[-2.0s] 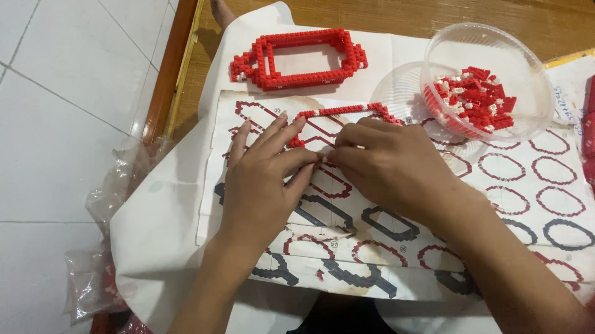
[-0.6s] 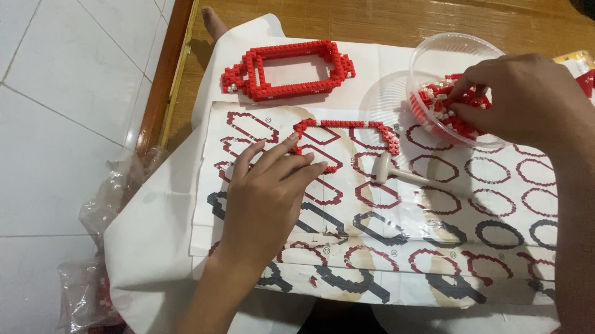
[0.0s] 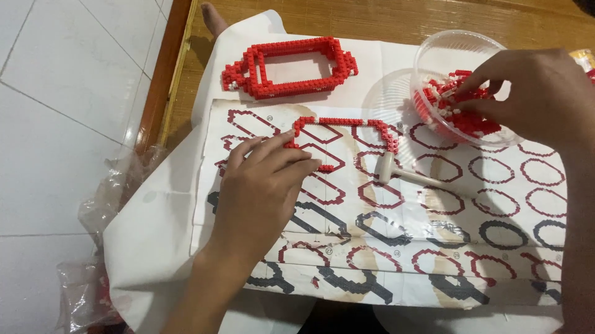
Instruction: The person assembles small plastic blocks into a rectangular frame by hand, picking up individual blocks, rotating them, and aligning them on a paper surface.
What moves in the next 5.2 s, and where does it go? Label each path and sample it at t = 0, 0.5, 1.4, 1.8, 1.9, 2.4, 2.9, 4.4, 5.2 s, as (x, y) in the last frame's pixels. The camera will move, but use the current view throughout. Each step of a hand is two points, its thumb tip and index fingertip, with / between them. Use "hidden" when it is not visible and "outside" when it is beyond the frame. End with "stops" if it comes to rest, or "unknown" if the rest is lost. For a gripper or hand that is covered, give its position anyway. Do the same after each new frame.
short red block strip: hidden hidden hidden hidden hidden (453, 80) (345, 145) stops
left hand: (301, 175)/(317, 164) (300, 177)/(315, 165) (299, 174)/(315, 164) (299, 176)/(314, 164) (301, 174)/(315, 164) (299, 176)/(312, 165) (302, 175)/(313, 163) (318, 173)/(326, 170) (322, 174)/(329, 167)
right hand: (476, 108)/(469, 93) (477, 97)/(475, 87) (479, 89)/(487, 76) (465, 84)/(465, 74) (465, 88)/(469, 78) (463, 88)/(476, 77) (359, 169)/(356, 165) (354, 176)/(347, 166) (351, 174)/(344, 163)

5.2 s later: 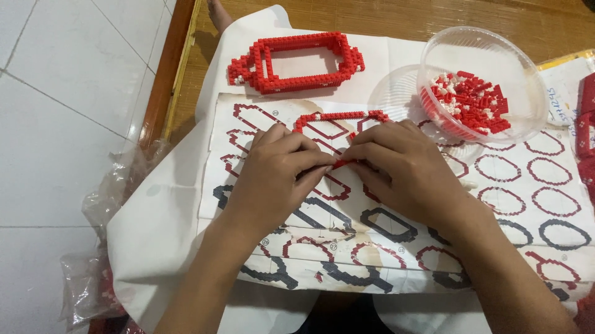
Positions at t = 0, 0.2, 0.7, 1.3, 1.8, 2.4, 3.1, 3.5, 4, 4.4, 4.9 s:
partly built thin red and white block frame: (344, 137) (344, 138) (343, 138) (343, 137) (331, 138) stops
short red block strip: (351, 137) (351, 137) (351, 137) (351, 137) (346, 155) (342, 161) (341, 159) stops
right hand: (356, 170)/(348, 159) (355, 169)/(350, 158) (353, 165)/(348, 157) (356, 176)/(344, 168) (360, 157)/(354, 149) (355, 169)/(351, 157) (360, 167)/(351, 154) (359, 167)/(353, 154) (359, 168)/(351, 157) (361, 165)/(353, 156) (356, 159)/(348, 158)

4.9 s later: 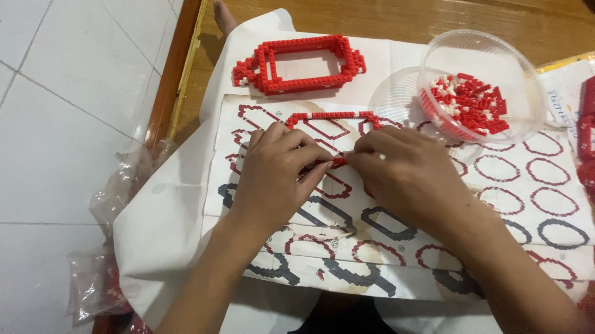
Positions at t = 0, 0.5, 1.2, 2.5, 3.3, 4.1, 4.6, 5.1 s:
partly built thin red and white block frame: (334, 137) (338, 139) (338, 139) (328, 139) (327, 140) (330, 140) (330, 140) (289, 163)
tiny white block: hidden hidden hidden hidden (355, 163) (353, 160) (351, 159) (321, 160)
left hand: (329, 161)/(327, 160) (328, 163)/(328, 161) (331, 163)/(329, 162) (328, 167)/(339, 158) (331, 167)/(340, 158) (320, 160)/(326, 155) (318, 166)/(319, 160) (312, 198)/(316, 176)
right hand: (358, 160)/(350, 160) (472, 99)/(466, 84) (469, 71)/(465, 58) (362, 167)/(359, 161) (360, 166)/(363, 161) (374, 183)/(356, 169) (372, 185)/(350, 164) (495, 100)/(492, 82)

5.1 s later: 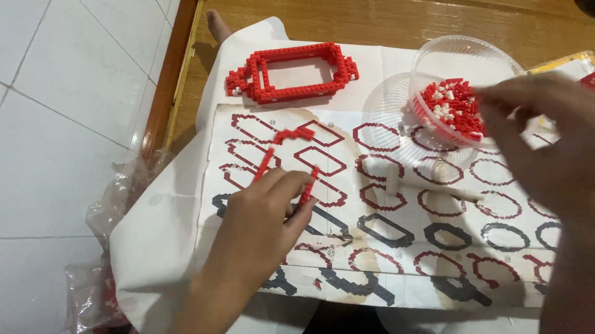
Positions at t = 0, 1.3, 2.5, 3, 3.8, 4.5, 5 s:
partly built thin red and white block frame: (284, 172) (283, 169) (272, 167) stops
tiny white block: (315, 168) (310, 164) (306, 165) stops
left hand: (307, 206)/(310, 184) (314, 199)/(308, 178) (296, 200)/(296, 183) (294, 203)/(294, 183) stops
right hand: (487, 106)/(483, 89) (469, 93)/(462, 79) (487, 96)/(474, 87) (468, 113)/(462, 99) (472, 116)/(467, 103) (477, 97)/(482, 80) (451, 93)/(440, 75)

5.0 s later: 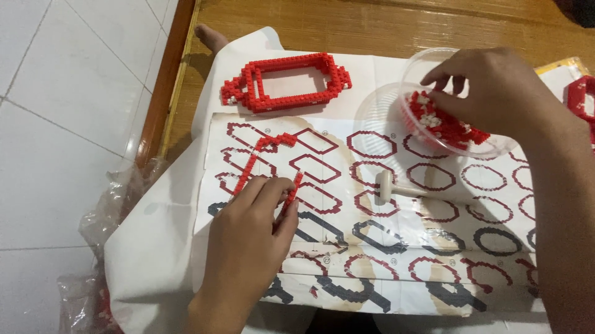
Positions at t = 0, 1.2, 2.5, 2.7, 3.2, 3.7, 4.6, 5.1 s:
partly built thin red and white block frame: (268, 173) (267, 172) (266, 171) (266, 171) (266, 172) (271, 169) (269, 169) (280, 167)
tiny white block: (300, 172) (300, 171) (300, 171) (300, 171) (300, 171) (303, 170) (299, 170) (311, 185)
tiny red block: hidden hidden hidden hidden hidden hidden (459, 110) (338, 190)
left hand: (291, 209)/(290, 188) (290, 208)/(290, 186) (290, 206)/(289, 187) (290, 208)/(290, 188) (290, 210)/(289, 187) (300, 204)/(295, 184) (305, 200)/(289, 178) (293, 197)/(297, 186)
right hand: (444, 98)/(433, 81) (459, 113)/(455, 100) (459, 123)/(450, 116) (456, 115)/(454, 103) (471, 106)/(463, 98) (493, 123)/(480, 108) (473, 122)/(474, 101) (348, 194)/(342, 186)

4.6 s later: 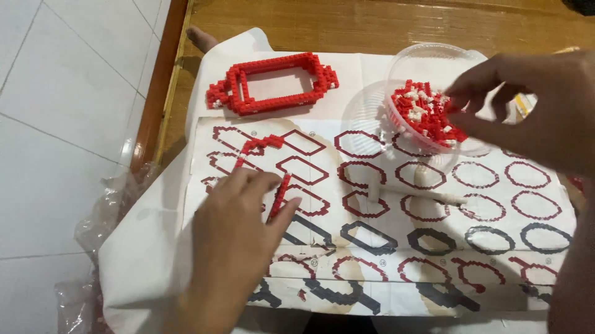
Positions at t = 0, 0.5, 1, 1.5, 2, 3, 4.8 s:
partly built thin red and white block frame: (257, 173) (266, 171) (279, 170) (280, 171) (277, 170) (277, 171) (253, 184)
tiny white block: (287, 173) (299, 188) hidden hidden hidden hidden hidden
tiny red block: (448, 107) (327, 192) (320, 188) (318, 187) (317, 186) (316, 186) (283, 176)
left hand: (293, 203)/(277, 182) (281, 201)/(284, 190) (305, 196)/(306, 188) (306, 198)/(306, 191) (304, 199)/(306, 191) (305, 200)/(307, 191) (280, 198)/(276, 191)
right hand: (462, 118)/(462, 97) (337, 196)/(331, 187) (335, 198)/(322, 186) (330, 194)/(321, 184) stops

